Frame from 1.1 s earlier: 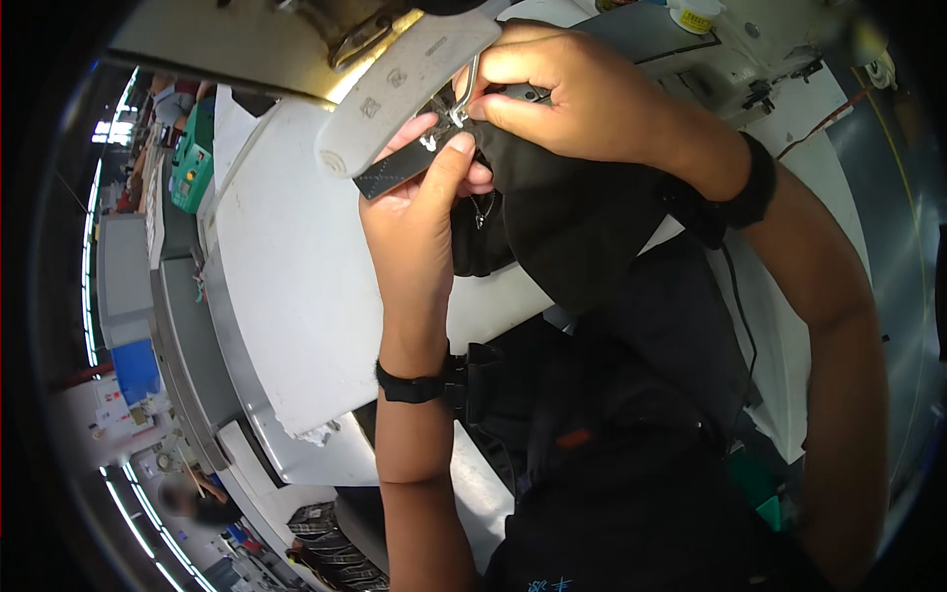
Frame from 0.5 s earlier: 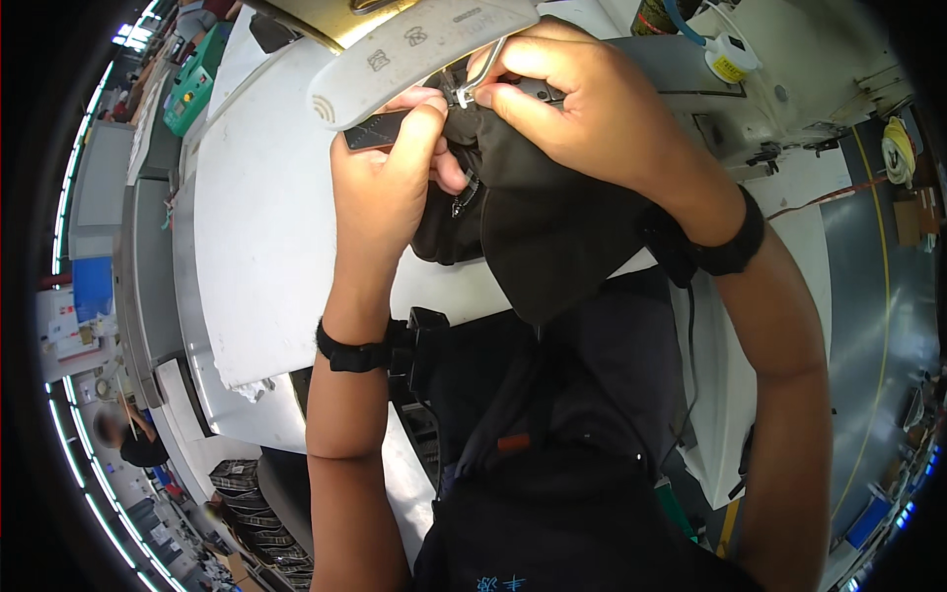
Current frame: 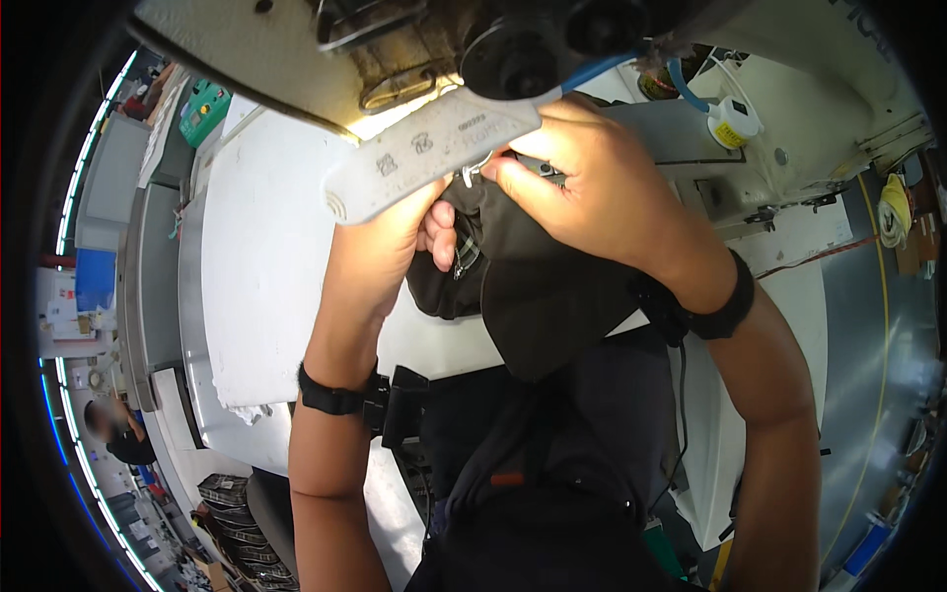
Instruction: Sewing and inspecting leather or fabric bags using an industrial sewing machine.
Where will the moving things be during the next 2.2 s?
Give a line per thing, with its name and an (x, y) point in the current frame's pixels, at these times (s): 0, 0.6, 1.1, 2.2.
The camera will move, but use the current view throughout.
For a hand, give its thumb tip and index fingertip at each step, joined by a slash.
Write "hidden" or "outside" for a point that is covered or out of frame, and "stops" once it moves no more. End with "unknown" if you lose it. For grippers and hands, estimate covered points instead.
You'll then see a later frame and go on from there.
left hand: (437, 171)/(443, 162) (446, 166)/(455, 174) (477, 188)/(464, 173) (473, 181)/(458, 172)

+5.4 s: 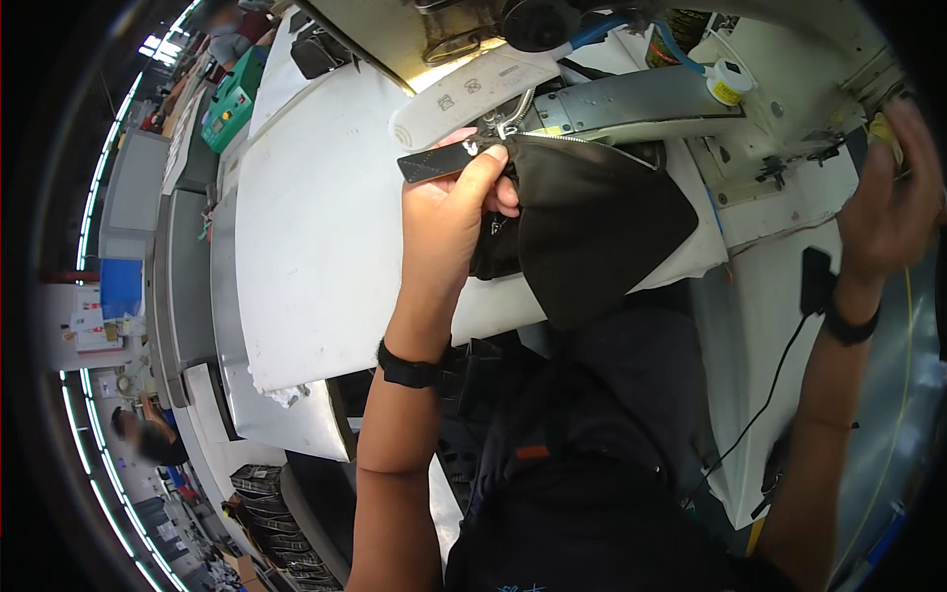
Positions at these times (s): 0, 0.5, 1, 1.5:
left hand: (500, 148)/(485, 137) (470, 144)/(471, 147) (476, 144)/(477, 150) (501, 145)/(491, 148)
right hand: (876, 117)/(879, 89) (536, 126)/(534, 128) (530, 133)/(536, 128) (535, 124)/(540, 123)

